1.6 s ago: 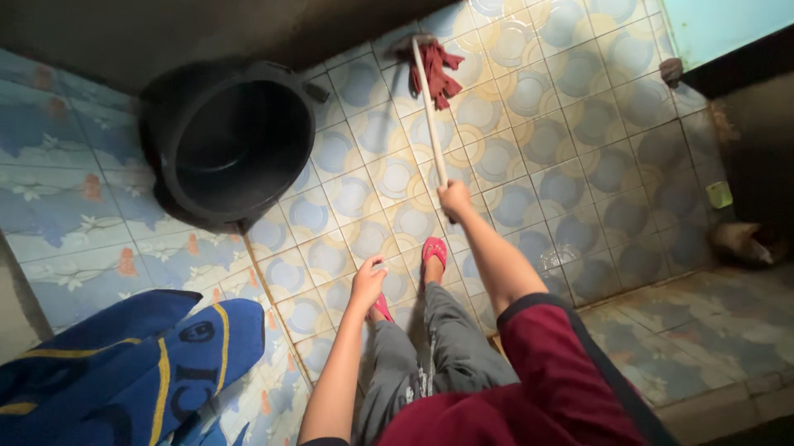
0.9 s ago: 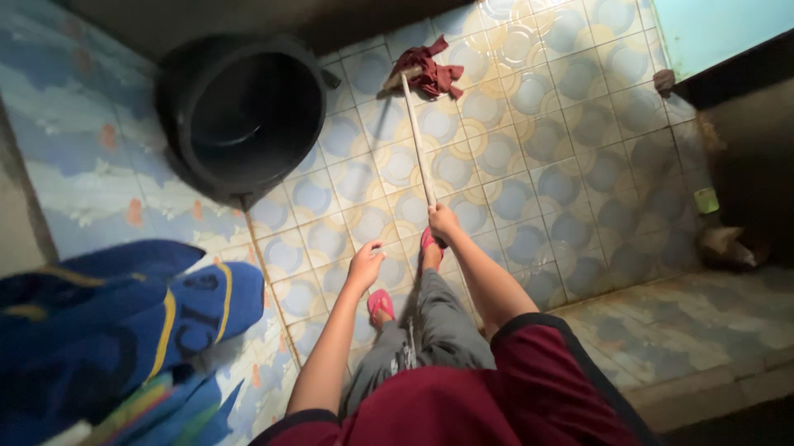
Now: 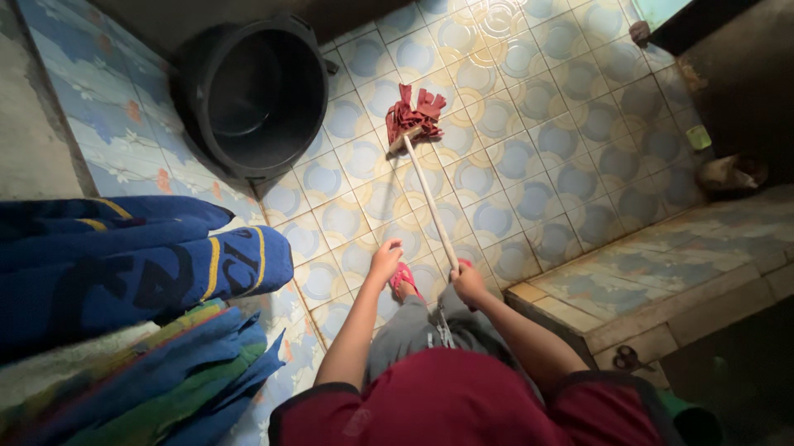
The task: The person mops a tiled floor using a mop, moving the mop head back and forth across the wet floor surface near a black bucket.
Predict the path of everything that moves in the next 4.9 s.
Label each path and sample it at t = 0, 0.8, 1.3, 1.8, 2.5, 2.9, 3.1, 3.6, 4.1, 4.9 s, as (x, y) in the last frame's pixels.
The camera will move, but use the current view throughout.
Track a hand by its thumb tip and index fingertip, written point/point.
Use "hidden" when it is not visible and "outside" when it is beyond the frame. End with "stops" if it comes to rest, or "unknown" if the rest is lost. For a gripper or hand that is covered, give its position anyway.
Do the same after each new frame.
mop with red cloth strips and wooden handle: (426, 190) (397, 99) (410, 156) (408, 198) (374, 153) (389, 203) (379, 221) (333, 180) (365, 242) (350, 230)
left hand: (402, 248)/(402, 238) (390, 248)/(387, 240) (397, 245)/(393, 236) (399, 268)/(395, 262) (382, 294)/(378, 285) (396, 283)/(392, 274) (394, 289)/(390, 279) (375, 319)/(373, 311) (376, 323)/(373, 313) (390, 353)/(388, 346)
right hand: (451, 270)/(453, 274) (415, 151)/(420, 160) (437, 210)/(444, 213) (454, 266)/(458, 264) (406, 204)/(414, 205) (445, 264)/(446, 257) (440, 277)/(440, 273) (380, 219)/(384, 224) (425, 299)/(425, 293) (393, 271)/(396, 270)

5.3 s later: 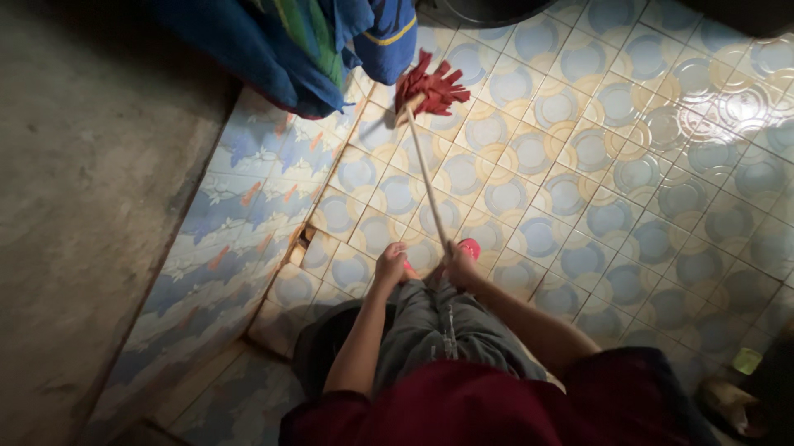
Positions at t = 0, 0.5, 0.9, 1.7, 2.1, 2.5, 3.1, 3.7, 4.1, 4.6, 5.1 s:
mop with red cloth strips and wooden handle: (426, 171) (417, 133) (443, 132) (504, 155) (451, 167) (452, 155) (484, 93) (498, 179) (509, 177) (556, 176) (562, 218)
left hand: (405, 248)/(406, 239) (402, 245)/(401, 236) (406, 221)/(405, 211) (404, 216)/(405, 206) (399, 216)/(399, 207) (394, 223)/(395, 215) (404, 213)/(406, 203) (429, 219)/(432, 209) (423, 216)/(430, 208) (428, 183)/(436, 177) (451, 176)/(459, 172)
right hand: (443, 258)/(443, 247) (425, 193)/(433, 201) (446, 196)/(445, 198) (502, 210)/(498, 223) (447, 233)/(441, 244) (446, 226)/(440, 239) (466, 145)/(466, 153) (470, 237)/(466, 241) (466, 208)/(462, 220) (503, 189)/(498, 199) (514, 222)/(511, 224)

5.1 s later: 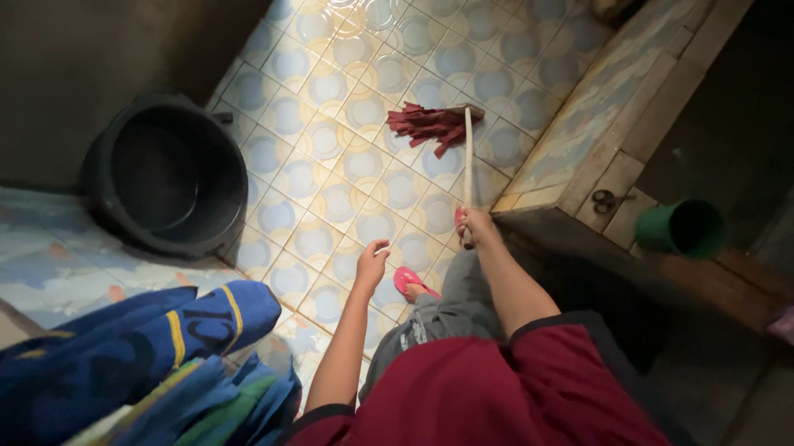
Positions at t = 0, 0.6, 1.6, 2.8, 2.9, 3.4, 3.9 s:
mop with red cloth strips and wooden handle: (469, 157) (487, 97) (526, 32) (532, 86) (540, 73) outside outside
left hand: (387, 250)/(388, 241) (403, 222)/(401, 210) (397, 156)/(398, 146) (425, 155)/(428, 146) (424, 146)/(428, 138) (416, 113)/(420, 107) (420, 102)/(422, 96)
right hand: (459, 202)/(459, 205) (468, 152)/(468, 158) (503, 84)/(499, 96) (488, 139)/(484, 145) (497, 127)/(494, 135) (527, 40)/(523, 52) (513, 48)/(516, 56)

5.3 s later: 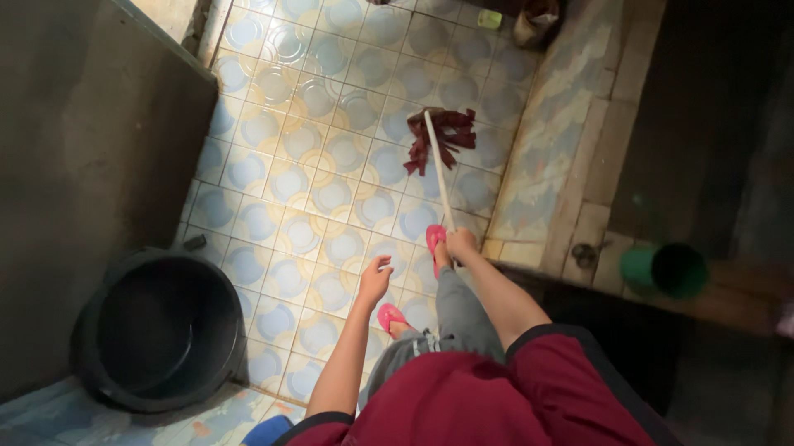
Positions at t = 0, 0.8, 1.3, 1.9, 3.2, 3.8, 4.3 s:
mop with red cloth strips and wooden handle: (439, 167) (445, 71) (434, 105) (440, 175) (432, 76) (427, 154) (434, 186)
left hand: (392, 266)/(391, 255) (399, 244)/(397, 234) (392, 242)/(391, 232) (390, 251)/(390, 241) (397, 246)/(394, 235) (398, 259)/(396, 247) (397, 266)/(395, 255)
right hand: (447, 228)/(450, 235) (448, 123)/(447, 137) (442, 173)/(440, 186) (447, 240)/(446, 250) (443, 134)/(442, 147) (440, 217)/(439, 229) (456, 256)/(461, 252)

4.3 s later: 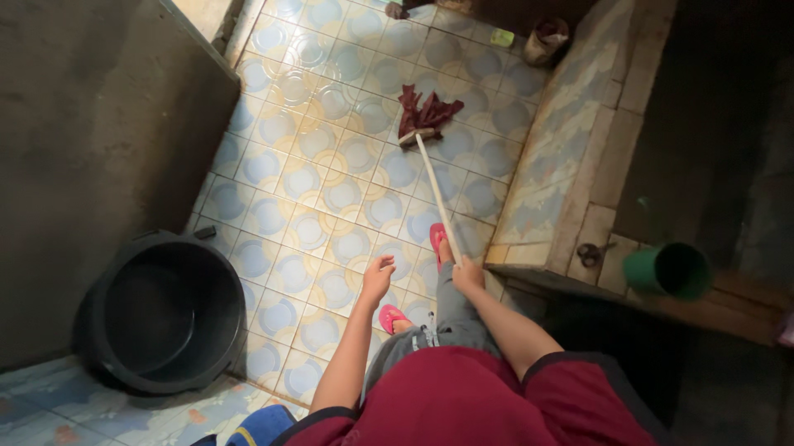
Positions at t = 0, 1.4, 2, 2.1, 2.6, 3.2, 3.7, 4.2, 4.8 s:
mop with red cloth strips and wooden handle: (437, 190) (418, 117) (408, 187) (407, 185) (390, 128) (372, 85) (392, 148) (389, 191) (359, 127)
left hand: (394, 265)/(393, 254) (392, 251)/(390, 241) (393, 265)/(391, 255) (393, 265)/(391, 255) (382, 255)/(380, 247) (386, 252)/(381, 244) (387, 263)/(383, 253) (384, 275)/(380, 265) (381, 263)/(375, 256)
right hand: (453, 259)/(459, 256) (435, 176)/(435, 174) (433, 243)/(437, 240) (434, 246)/(438, 243) (417, 189)/(422, 181) (402, 135)/(403, 131) (423, 200)/(423, 194) (422, 242)/(430, 239) (392, 172)/(395, 165)

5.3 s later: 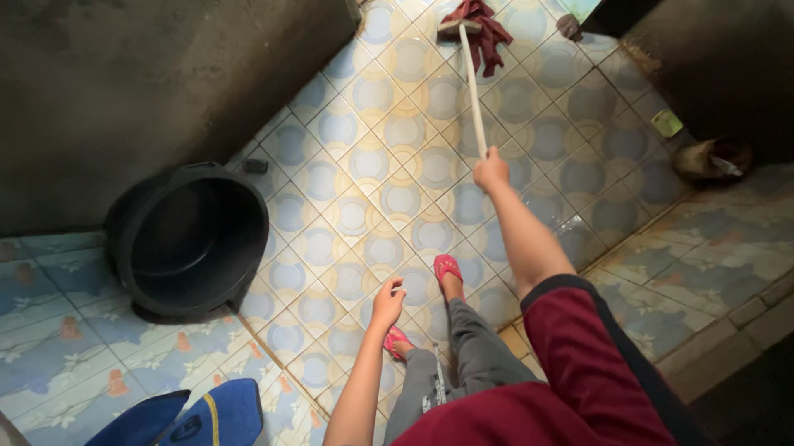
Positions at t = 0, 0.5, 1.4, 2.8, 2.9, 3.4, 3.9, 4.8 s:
mop with red cloth strips and wooden handle: (474, 90) (458, 171) (426, 187) (424, 238) (422, 249) (415, 211) (381, 157) (465, 124)
left hand: (404, 288)/(402, 276) (402, 298)/(399, 285) (385, 309)/(383, 296) (399, 335)/(395, 322) (407, 338)/(403, 325) (409, 343)/(403, 330) (397, 338)/(391, 327) (360, 218)/(361, 206)
right hand: (481, 161)/(486, 152) (463, 253)/(470, 240) (446, 262)/(452, 247) (443, 307)/(453, 304) (445, 320)/(456, 319) (448, 281)/(450, 264) (392, 211)/(395, 214) (447, 182)/(450, 187)

